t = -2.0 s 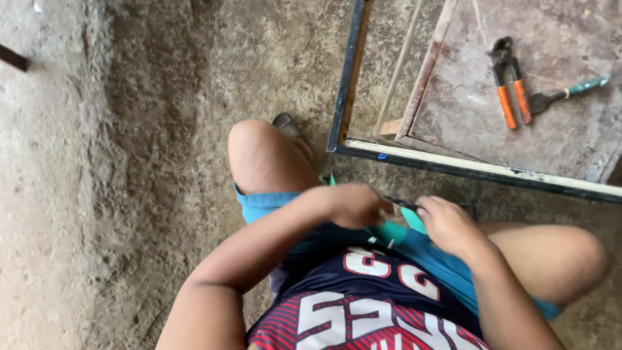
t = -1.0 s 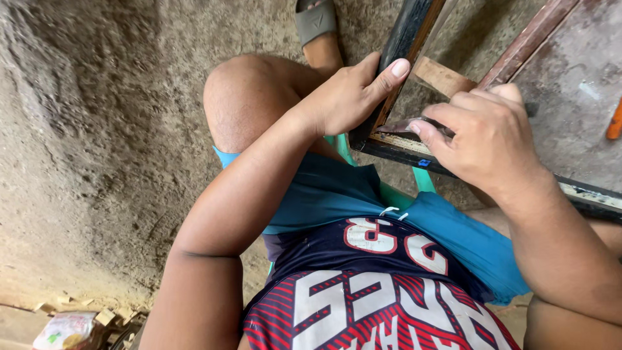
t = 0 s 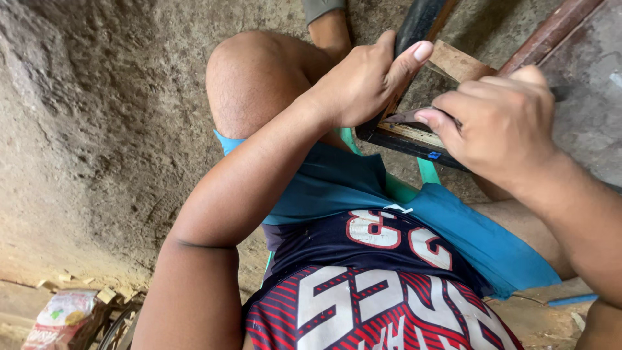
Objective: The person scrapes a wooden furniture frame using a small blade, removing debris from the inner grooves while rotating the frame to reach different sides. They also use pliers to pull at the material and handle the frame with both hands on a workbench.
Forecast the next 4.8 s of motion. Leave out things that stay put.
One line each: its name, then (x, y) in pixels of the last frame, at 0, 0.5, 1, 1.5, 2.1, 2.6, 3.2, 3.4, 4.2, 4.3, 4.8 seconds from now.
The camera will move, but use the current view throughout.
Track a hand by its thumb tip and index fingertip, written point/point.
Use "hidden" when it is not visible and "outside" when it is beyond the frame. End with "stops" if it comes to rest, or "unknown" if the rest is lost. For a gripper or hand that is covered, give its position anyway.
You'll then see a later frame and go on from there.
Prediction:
black wooden frame: (423, 146) (430, 147) (434, 150) (431, 150) (426, 151) (433, 148) (435, 147) (435, 149) (434, 146) (436, 147) (428, 143)
small flat metal blade: (447, 110) (457, 101) (450, 105) (441, 106) (455, 117) (448, 107) (444, 98) (443, 100) (441, 105) (442, 108) (447, 111)
right hand: (421, 119)/(442, 116) (422, 116)/(443, 108) (421, 115)/(441, 108) (414, 113)/(430, 112) (425, 121)/(451, 117) (417, 114)/(444, 110) (414, 107)/(443, 105) (416, 108)/(441, 110) (416, 114)/(437, 110) (419, 116)/(438, 114) (419, 124)/(444, 124)

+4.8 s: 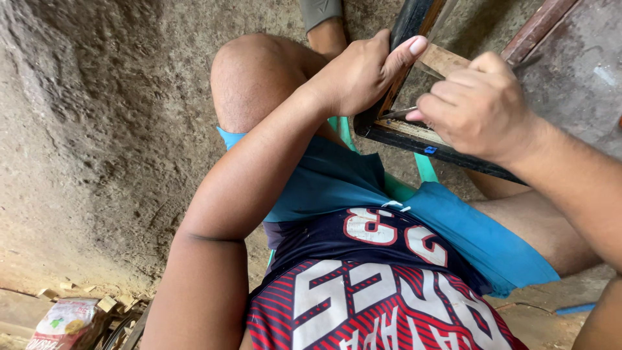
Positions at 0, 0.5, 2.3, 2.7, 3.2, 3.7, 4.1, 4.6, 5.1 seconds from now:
black wooden frame: (424, 141) (418, 139) (438, 140) (428, 142) (437, 141) (440, 133) (438, 137) (428, 135) (416, 133)
small flat metal blade: (437, 103) (432, 118) (540, 98) (540, 98) (540, 98) (563, 108) (444, 111) (433, 102) (447, 100)
orange-handled pliers: hidden outside hidden (387, 153) outside outside stops
left hand: (417, 46)/(388, 60) (415, 46)/(389, 58) (420, 27)/(400, 37) (419, 27)/(395, 42) (421, 24)/(392, 38) (421, 11)/(404, 2) (420, 8)/outside (425, 12)/outside (426, 14)/(415, 1)

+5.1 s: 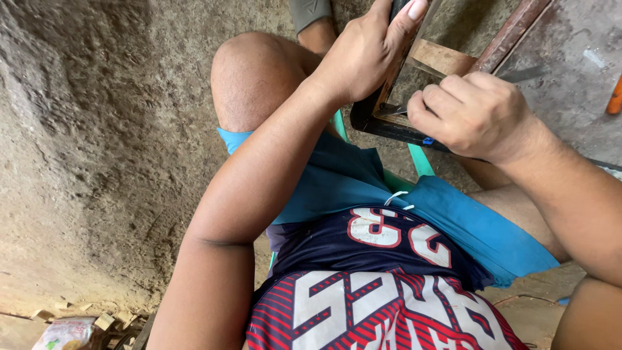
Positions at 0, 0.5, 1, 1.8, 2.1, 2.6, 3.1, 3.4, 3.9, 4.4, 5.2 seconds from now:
black wooden frame: (408, 132) (421, 133) (425, 134) (424, 132) (423, 133) (426, 133) (420, 133) (427, 134) (428, 132) (422, 128) (421, 122)
small flat metal blade: (437, 99) (443, 105) (443, 91) (428, 86) (425, 87) (421, 95) (424, 95) (420, 101) (445, 100) (435, 108) (437, 103)
left hand: (414, 13)/outside (408, 15)/(400, 1) (410, 16)/(396, 10) (406, 14)/(393, 13) (409, 14)/(394, 7) (410, 11)/(397, 5) (412, 12)/(398, 4) (412, 9)/outside (411, 8)/outside (417, 12)/outside outside
right hand: (426, 106)/(425, 101) (419, 105)/(429, 103) (410, 101)/(429, 95) (405, 101)/(417, 95) (406, 104)/(417, 97) (400, 99)/(421, 104) (396, 103)/(413, 98) (397, 105)/(418, 116) (415, 104)/(429, 110) (404, 109)/(424, 101) (405, 106)/(421, 98)

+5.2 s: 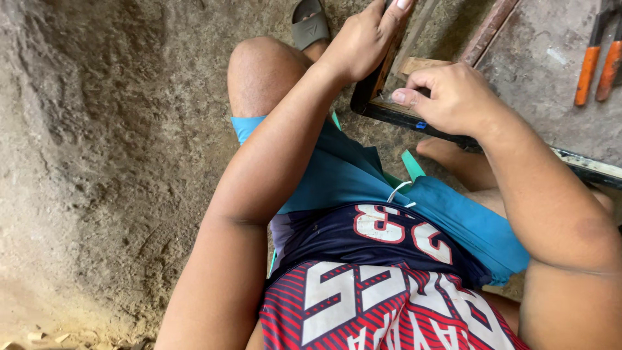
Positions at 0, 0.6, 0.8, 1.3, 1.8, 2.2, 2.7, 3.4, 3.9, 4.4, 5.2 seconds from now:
black wooden frame: (410, 117) (422, 118) (420, 114) (420, 112) (425, 111) (412, 103) (411, 101) (425, 108) (427, 111) stops
small flat metal blade: (422, 91) (574, 20) (524, 70) (515, 68) (515, 68) (515, 68) (515, 68) (515, 68) (515, 68) (515, 68) (535, 77)
orange-handled pliers: (603, 51) (603, 51) (603, 51) (608, 36) (471, 96) (400, 79) (386, 76) (397, 60) (519, 9) (538, 83) (609, 32)
left hand: (402, 4)/(395, 5) (401, 2)/(388, 18) outside/(378, 14) outside/(383, 10) outside/(391, 12) outside/(390, 4) outside/(390, 7) outside outside/(390, 8) (402, 2)/(382, 2) (395, 5)/(379, 18)
right hand: (396, 98)/(409, 93) (533, 26)/(533, 32) (491, 62)/(497, 59) (586, 59)/(617, 50) (497, 130)/(476, 104) (418, 110)/(410, 62) (421, 79)/(433, 79) (429, 52)/(435, 43) (544, 20)/(546, 5) (564, 105)/(528, 68) (510, 81)/(530, 68)

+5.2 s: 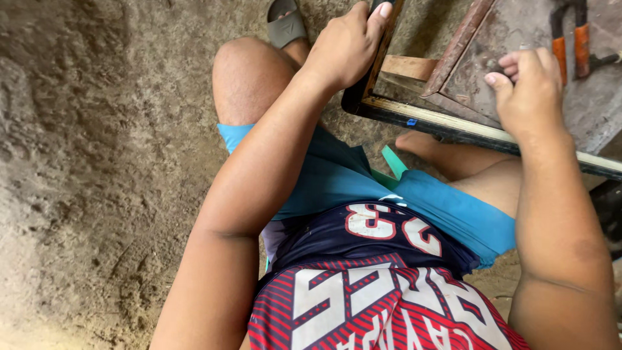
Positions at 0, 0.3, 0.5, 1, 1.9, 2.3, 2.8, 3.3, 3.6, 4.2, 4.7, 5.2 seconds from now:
black wooden frame: (414, 116) (412, 115) (412, 115) (415, 117) (416, 116) (414, 114) (367, 101) (462, 128) (417, 112) (418, 108) stops
small flat metal blade: (513, 78) (435, 85) (415, 79) (415, 76) (461, 76) (520, 79) (524, 84) stops
orange-handled pliers: (570, 37) (570, 37) (570, 37) (570, 37) (570, 37) (570, 37) (570, 37) (570, 37) (579, 25) (513, 51) (426, 48) (413, 46)
left hand: (385, 8)/(366, 21) (381, 5)/(367, 12) (384, 5)/(372, 6) (389, 7)/(375, 11) (389, 8)/(372, 21) (389, 4)/(370, 17) (390, 1)/(370, 18) (387, 7)/(369, 18) (390, 1)/(369, 14) outside/(372, 9) outside/(377, 6) outside
right hand: (490, 82)/(508, 69) (460, 82)/(460, 74) (402, 84)/(402, 73) (396, 93)/(401, 88) (433, 103)/(435, 90) (465, 77)/(465, 74) (375, 99)/(376, 92) (383, 96)/(387, 89) (563, 51)/(602, 31) (542, 67)/(519, 48) (436, 80)/(416, 42) (431, 78)/(410, 36)

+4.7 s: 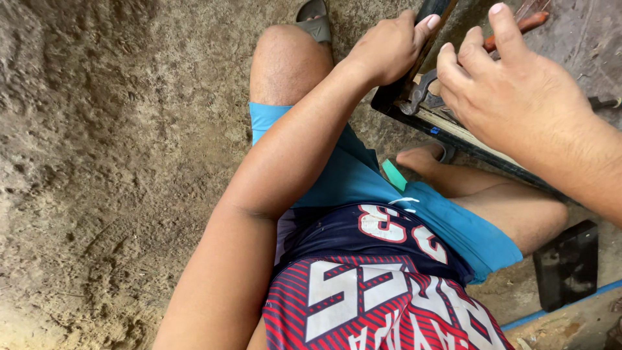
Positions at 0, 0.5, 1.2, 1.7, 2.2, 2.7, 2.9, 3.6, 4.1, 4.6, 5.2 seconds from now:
black wooden frame: (437, 125) (437, 125) (437, 127) (432, 132) (416, 127) (414, 131) (417, 135) (408, 140) (446, 186) (541, 234) (582, 226)
orange-handled pliers: (462, 68) (449, 64) (447, 76) (486, 70) (578, 122) (601, 123) outside stops
left hand: (434, 18)/(411, 27) (433, 19)/(413, 18) (435, 27)/(407, 33) (429, 27)/(406, 33) (424, 31)/(392, 30) (428, 32)/(405, 28) outside outside outside (504, 27)/(471, 26) (470, 88)/(447, 80)
right hand: (468, 98)/(455, 61) (464, 95)/(450, 55) (461, 63)/(477, 57) (502, 75)/(513, 64) (548, 129)/(574, 127) (554, 123)/(592, 120) (609, 162)/outside (543, 188)/(542, 210) (603, 198)/outside outside outside

